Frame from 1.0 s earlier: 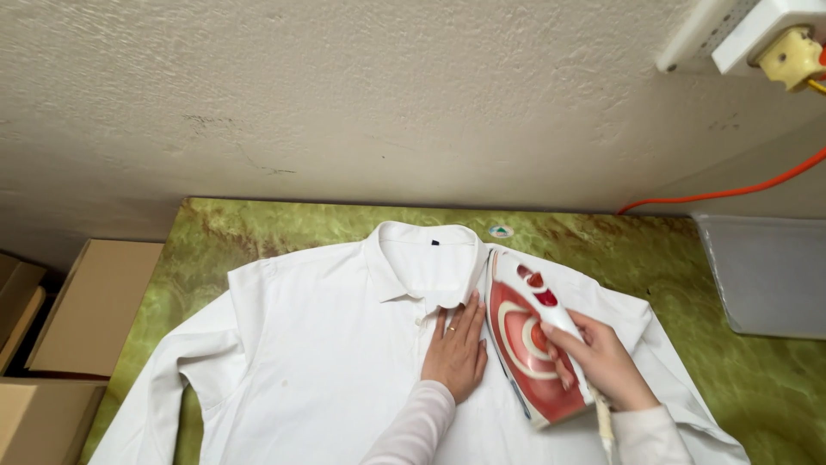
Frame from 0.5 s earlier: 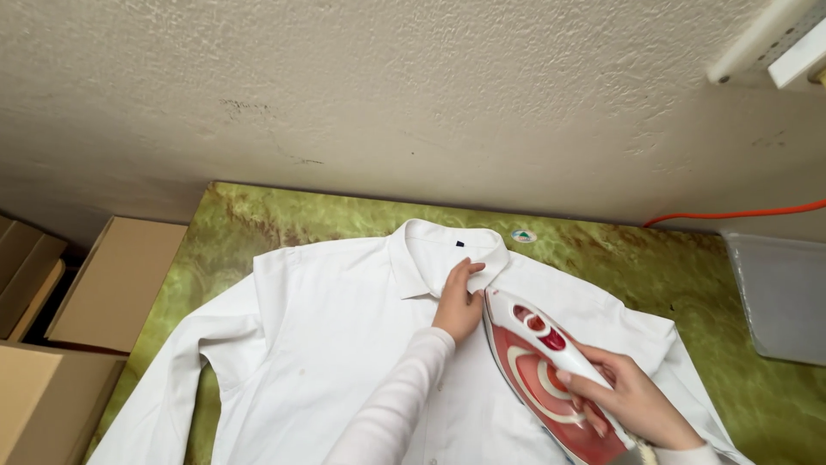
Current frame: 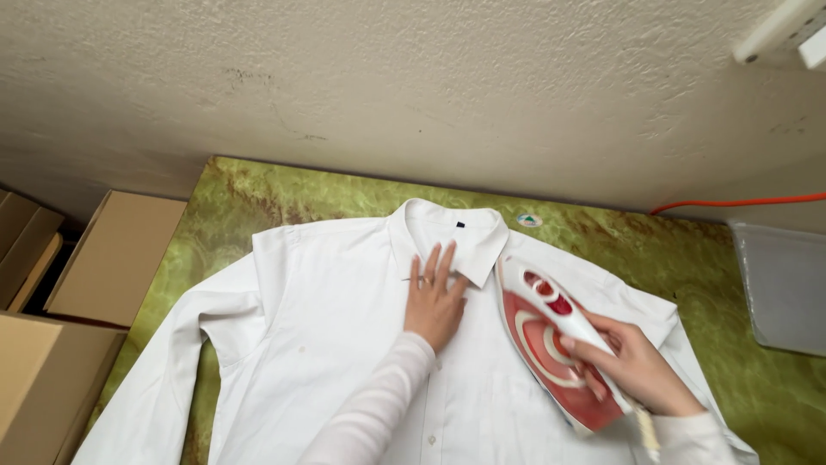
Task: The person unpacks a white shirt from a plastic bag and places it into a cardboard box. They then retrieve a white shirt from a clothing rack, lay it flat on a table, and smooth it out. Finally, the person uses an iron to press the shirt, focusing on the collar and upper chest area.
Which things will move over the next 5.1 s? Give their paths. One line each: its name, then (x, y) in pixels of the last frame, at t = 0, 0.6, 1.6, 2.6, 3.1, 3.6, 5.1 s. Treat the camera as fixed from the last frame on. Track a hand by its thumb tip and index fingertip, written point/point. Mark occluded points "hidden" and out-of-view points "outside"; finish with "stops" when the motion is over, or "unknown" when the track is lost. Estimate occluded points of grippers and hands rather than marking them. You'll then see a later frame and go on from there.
red and white steam iron: (560, 342) (543, 337) (562, 393) (544, 418) (533, 359) outside outside
left hand: (459, 295)/(464, 282) (451, 288)/(457, 261) (455, 296)/(465, 291) (442, 325)/(460, 295) (429, 309)/(447, 282) (430, 308)/(447, 282) (462, 444)/(466, 403)
right hand: (562, 344)/(552, 321) (549, 338)/(554, 341) (587, 432)/(589, 398) (566, 455)/(550, 399) (539, 371)/(522, 352) outside (578, 457)/outside

